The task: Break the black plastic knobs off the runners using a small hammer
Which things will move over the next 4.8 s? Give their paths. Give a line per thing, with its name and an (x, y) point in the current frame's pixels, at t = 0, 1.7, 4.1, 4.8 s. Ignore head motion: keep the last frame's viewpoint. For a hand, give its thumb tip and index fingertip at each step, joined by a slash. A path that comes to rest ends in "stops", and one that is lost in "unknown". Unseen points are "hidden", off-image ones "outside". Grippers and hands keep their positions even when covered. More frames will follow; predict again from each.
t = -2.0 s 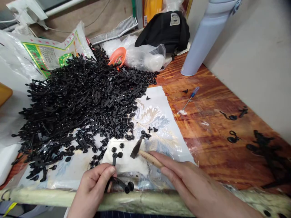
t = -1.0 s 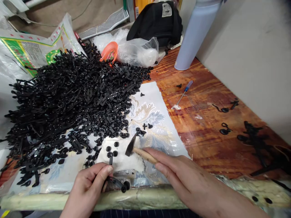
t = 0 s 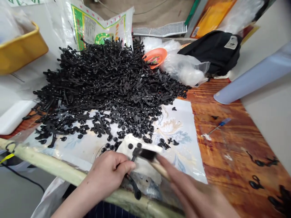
small wooden-handled hammer: (157, 165) (154, 161) (163, 147) (158, 153)
black plastic runner with knobs: (130, 173) (127, 180) hidden (138, 166)
left hand: (132, 162)/(122, 177) (124, 152)/(130, 169) unknown
right hand: (173, 184)/(157, 155) (145, 190)/(146, 178) (163, 158)/(164, 177) (164, 167)/(161, 178)

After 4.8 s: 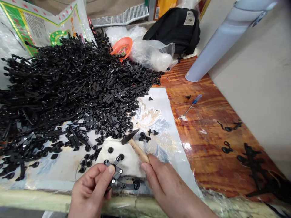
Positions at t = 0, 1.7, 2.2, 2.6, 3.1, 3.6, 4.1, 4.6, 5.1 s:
small wooden-handled hammer: (139, 151) hidden (111, 153) (122, 147) (136, 152) (135, 152) stops
black plastic runner with knobs: (116, 173) (118, 175) (113, 198) (100, 190) (92, 165) (96, 162) stops
left hand: (118, 167)/(113, 173) (113, 164)/(109, 181) (115, 189)/(113, 196) (114, 195)/(114, 187) (100, 153)/(96, 162) (105, 152)/(100, 162) (103, 152)/(101, 163) (105, 154)/(103, 160) (104, 155)/(101, 162)

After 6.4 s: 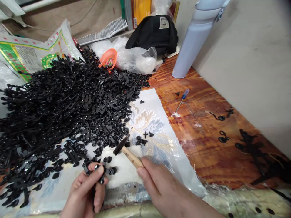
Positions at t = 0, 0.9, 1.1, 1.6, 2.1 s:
small wooden-handled hammer: (131, 157) (131, 157) (131, 158) (125, 162) (113, 170)
black plastic runner with knobs: (96, 173) (96, 173) (96, 173) (93, 176) (90, 182)
right hand: (142, 168)/(137, 170) (142, 168)/(136, 167) (142, 171)/(137, 173) (139, 179)/(116, 155) (134, 178)/(113, 158)

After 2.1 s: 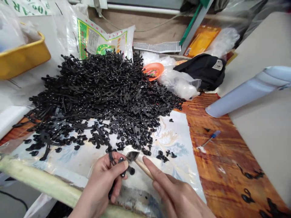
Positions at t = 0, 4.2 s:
small wooden-handled hammer: (144, 168) (198, 156)
left hand: (131, 156)/(126, 161) (132, 179)/(126, 186)
right hand: (164, 186)/(148, 157) (142, 160)/(139, 154)

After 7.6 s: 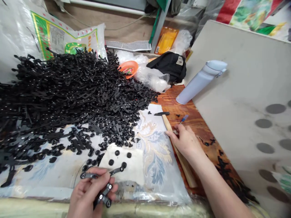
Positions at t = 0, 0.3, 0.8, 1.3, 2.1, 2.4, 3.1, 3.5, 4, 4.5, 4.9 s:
small wooden-handled hammer: (176, 144) (176, 134) (183, 152) (186, 165) (187, 176) (179, 177) (169, 191) (138, 182) (156, 163) (165, 161) (178, 161)
black plastic runner with knobs: (104, 183) (108, 184) (110, 178) (110, 180) (111, 182) (110, 181) (112, 186) (111, 187) (109, 182) (130, 181) (130, 176)
left hand: (114, 171)/(104, 175) (116, 170)/(108, 175) (118, 168)/(110, 171) (119, 171)/(110, 173) (117, 171)/(110, 175) (116, 171)/(109, 173) (120, 172)/(110, 178) (118, 172)/(111, 181) (117, 172)/(114, 175) (133, 167)/(129, 187) (134, 164)/(127, 185)
right hand: (170, 130)/(174, 129) (167, 126)/(168, 127) (169, 157)/(172, 168) (170, 171)/(158, 166) (170, 182)/(157, 160) (166, 183)/(151, 162) (166, 192)/(151, 163) (164, 187)/(146, 162) (165, 174)/(153, 152) (167, 176)/(154, 157) (170, 177)/(155, 157)

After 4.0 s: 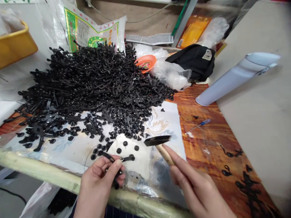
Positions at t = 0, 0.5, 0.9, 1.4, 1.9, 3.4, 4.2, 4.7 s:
small wooden-handled hammer: (166, 156) (163, 160) (164, 161) (166, 158) (157, 151) (141, 150) (143, 145) (130, 144)
black plastic runner with knobs: (115, 167) (135, 170) (135, 166) (137, 164) (133, 166) (131, 191) (123, 172) (117, 170)
left hand: (124, 159)/(120, 162) (140, 157)/(133, 176) (141, 155)/(131, 173) (144, 153)/(131, 172) (140, 151)/(130, 170) unknown
right hand: (172, 172)/(162, 148) (175, 175)/(162, 154) (179, 177)/(163, 153) (182, 178)/(166, 151) (174, 171)/(156, 143) (125, 167)/(126, 165) (121, 165)/(129, 162) (131, 152)/(126, 154)

